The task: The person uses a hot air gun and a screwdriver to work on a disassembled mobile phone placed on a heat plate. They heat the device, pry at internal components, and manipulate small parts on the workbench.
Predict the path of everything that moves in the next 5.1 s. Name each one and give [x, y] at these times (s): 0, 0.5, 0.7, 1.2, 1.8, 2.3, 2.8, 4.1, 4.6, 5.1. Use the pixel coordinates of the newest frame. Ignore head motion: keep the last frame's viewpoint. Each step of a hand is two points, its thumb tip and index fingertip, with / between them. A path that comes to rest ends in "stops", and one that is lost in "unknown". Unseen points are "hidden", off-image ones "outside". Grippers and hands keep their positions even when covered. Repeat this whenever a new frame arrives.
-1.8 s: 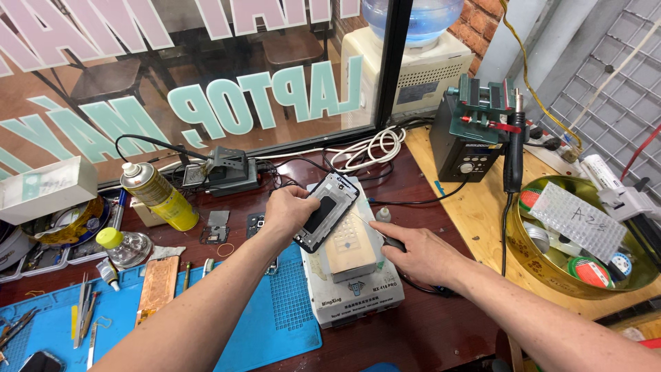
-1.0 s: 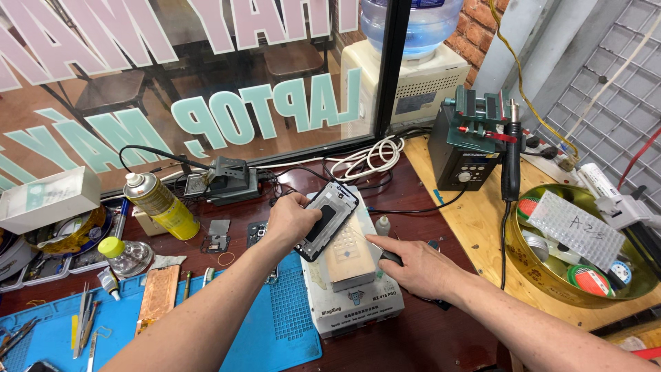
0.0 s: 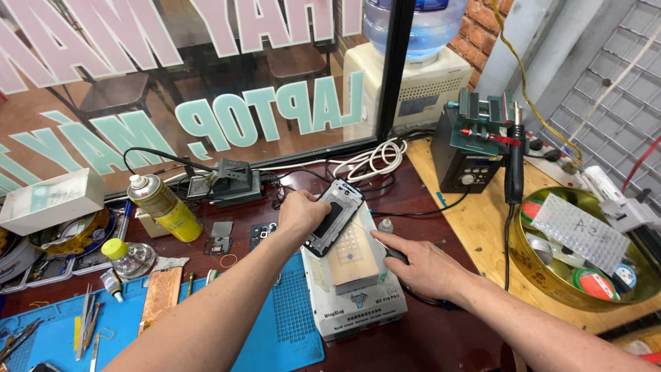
black electric rotary tool with thin metal tip: [405, 260] [404, 255] [399, 253] [400, 263] [400, 262] [398, 265] [397, 270] [389, 284] [399, 257] [407, 244]
right hand: [386, 258]/[371, 227] [385, 256]/[374, 226] [382, 255]/[369, 226] [384, 267]/[367, 240] [382, 267]/[365, 240] [384, 268]/[362, 243] [381, 276]/[354, 249] [372, 288]/[347, 259] [387, 262]/[366, 236] [392, 248]/[375, 221]

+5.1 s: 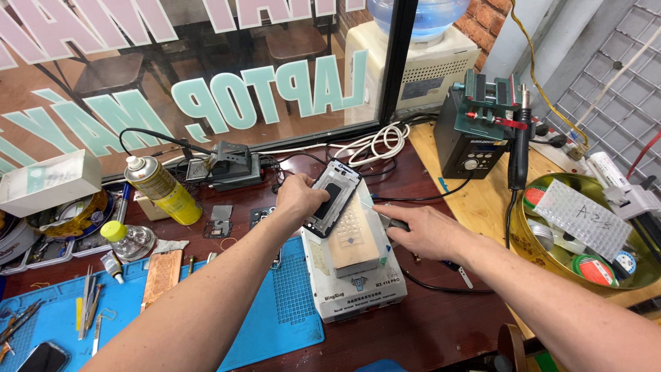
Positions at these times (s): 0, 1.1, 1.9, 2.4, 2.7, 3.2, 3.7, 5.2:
phone mid-frame, silver with black centre: [330, 197] [331, 198] [330, 199] [331, 199] [330, 199] [330, 198] [327, 185] [316, 194]
black electric rotary tool with thin metal tip: [407, 228] [405, 233] [404, 237] [405, 237] [403, 240] [400, 253] [432, 250] [414, 258]
left hand: [326, 197]/[316, 193] [326, 198]/[314, 193] [326, 198]/[315, 193] [327, 198]/[316, 193] [326, 197]/[316, 192] [326, 197]/[316, 192] [320, 175]/[318, 177] [313, 198]/[302, 192]
right hand: [392, 233]/[374, 206] [388, 237]/[367, 211] [383, 240]/[363, 212] [386, 244]/[369, 218] [388, 247]/[370, 221] [385, 259]/[361, 233] [404, 239]/[389, 207] [395, 259]/[379, 229]

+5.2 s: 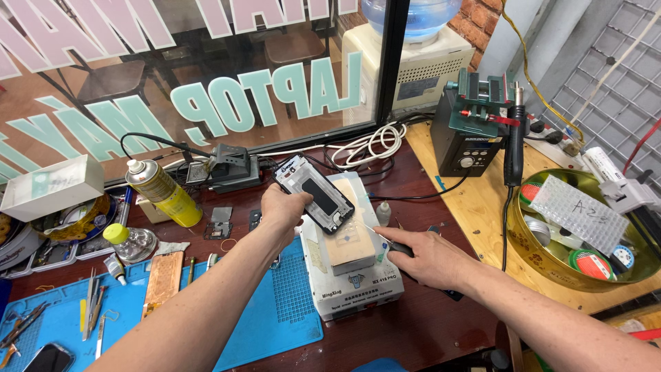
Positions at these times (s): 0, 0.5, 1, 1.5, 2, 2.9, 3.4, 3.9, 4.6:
phone mid-frame, silver with black centre: [314, 193] [312, 197] [311, 199] [310, 202] [307, 203] [317, 187] [321, 177] [324, 206] [336, 227]
black electric rotary tool with thin metal tip: [410, 254] [409, 259] [404, 267] [402, 269] [397, 272] [433, 247] [424, 261] [427, 264] [425, 259]
left hand: [311, 197]/[301, 191] [309, 201]/[300, 199] [309, 203]/[300, 201] [309, 204]/[301, 204] [309, 205]/[300, 203] [300, 173]/[309, 174] [306, 168]/[322, 166] [317, 181]/[336, 190] [344, 207]/[339, 207]
right hand: [392, 256]/[376, 227] [389, 262]/[373, 233] [385, 270]/[365, 239] [383, 274]/[365, 244] [378, 275]/[358, 245] [412, 218]/[405, 190] [396, 230]/[391, 206] [398, 235]/[392, 210] [399, 229]/[395, 206]

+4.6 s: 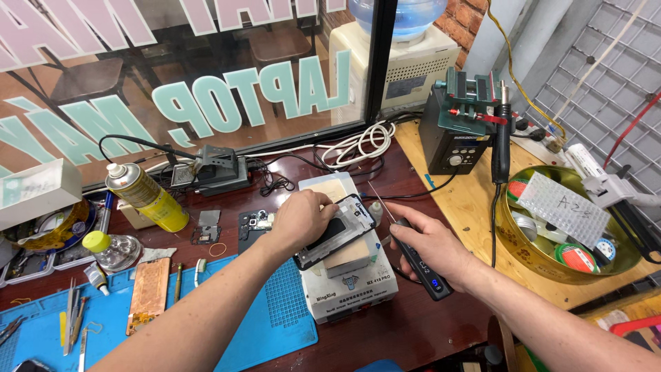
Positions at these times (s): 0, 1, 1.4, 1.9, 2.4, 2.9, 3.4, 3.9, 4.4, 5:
phone mid-frame, silver with black centre: [333, 230] [267, 243] [267, 243] [267, 243] [267, 243] [267, 243] [267, 243] [335, 221] [348, 218] [350, 222]
black electric rotary tool with thin metal tip: [418, 258] [319, 239] [307, 240] [302, 260] [350, 244] [379, 240] [411, 246] [424, 260] [426, 266] [425, 269]
left hand: [336, 208]/[331, 207] [271, 164]/[275, 163] [263, 172]/[269, 172] [232, 169]/[238, 171] [234, 228]/[240, 232] [292, 258]/[292, 252] [278, 228]/[278, 225] [351, 240]/[326, 217] [351, 246]/[325, 222] [332, 263]/[303, 211]
right hand: [393, 229]/[387, 206] [283, 199]/[282, 198] [274, 201]/[274, 207] [262, 238]/[264, 230] [316, 215]/[317, 208] [354, 204]/[353, 199] [383, 213]/[383, 204] [392, 241]/[389, 217] [394, 248]/[387, 223] [390, 247]/[383, 218]

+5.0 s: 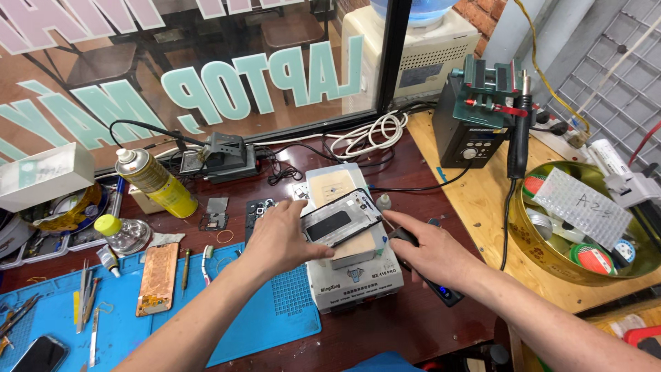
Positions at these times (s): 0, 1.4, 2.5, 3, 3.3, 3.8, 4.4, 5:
phone mid-frame, silver with black centre: [339, 220] [328, 220] [331, 221] [335, 219] [339, 220] [339, 218] [334, 206] [334, 206]
black electric rotary tool with thin metal tip: [423, 267] [382, 266] [389, 261] [456, 252] [451, 252] [436, 247] [426, 225] [426, 225]
left hand: [330, 257]/[302, 203] [320, 258]/[293, 204] [319, 264]/[296, 201] [326, 229]/[305, 188] [324, 227]/[316, 207] [295, 241]/[289, 231] [271, 226]/[273, 230] [169, 223]/[163, 225]
right hand: [388, 243]/[383, 214] [354, 251]/[346, 223] [360, 251]/[347, 220] [438, 223]/[443, 229] [430, 232]/[441, 233] [418, 233]/[430, 226] [351, 136]/[347, 128] [198, 242]/[196, 231]

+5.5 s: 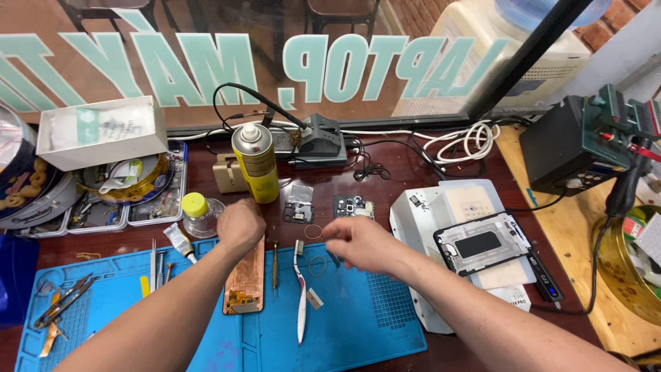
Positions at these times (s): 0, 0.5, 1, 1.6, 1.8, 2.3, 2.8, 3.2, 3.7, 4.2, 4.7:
phone mid-frame, silver with black centre: [482, 243] [482, 243] [482, 243] [482, 243] [482, 243] [482, 243] [482, 243] [482, 243] [482, 243] [538, 288] [531, 287]
small grey-white cleaning cloth: hidden [321, 200] [311, 195] [295, 153] [294, 151] [293, 153] [295, 141] [441, 161] [573, 244] [571, 287] [570, 288]
left hand: [255, 217]/[256, 213] [305, 193]/[305, 190] [310, 191]/[317, 190] [304, 156]/[300, 145] [304, 157]/[296, 144] [303, 159]/[297, 144] [308, 163]/[295, 145] [332, 166]/[313, 140] [495, 305]/[467, 253] [545, 321]/[515, 273] [539, 323]/[506, 272]
right hand: [328, 245]/[323, 235] [328, 196]/[323, 192] [312, 192]/[309, 182] [301, 150]/[300, 147] [300, 149]/[299, 146] [299, 148]/[299, 146] [296, 140]/[295, 135] [444, 159]/[446, 154] [566, 237]/[562, 233] [555, 283]/[554, 280] [558, 292]/[555, 288]

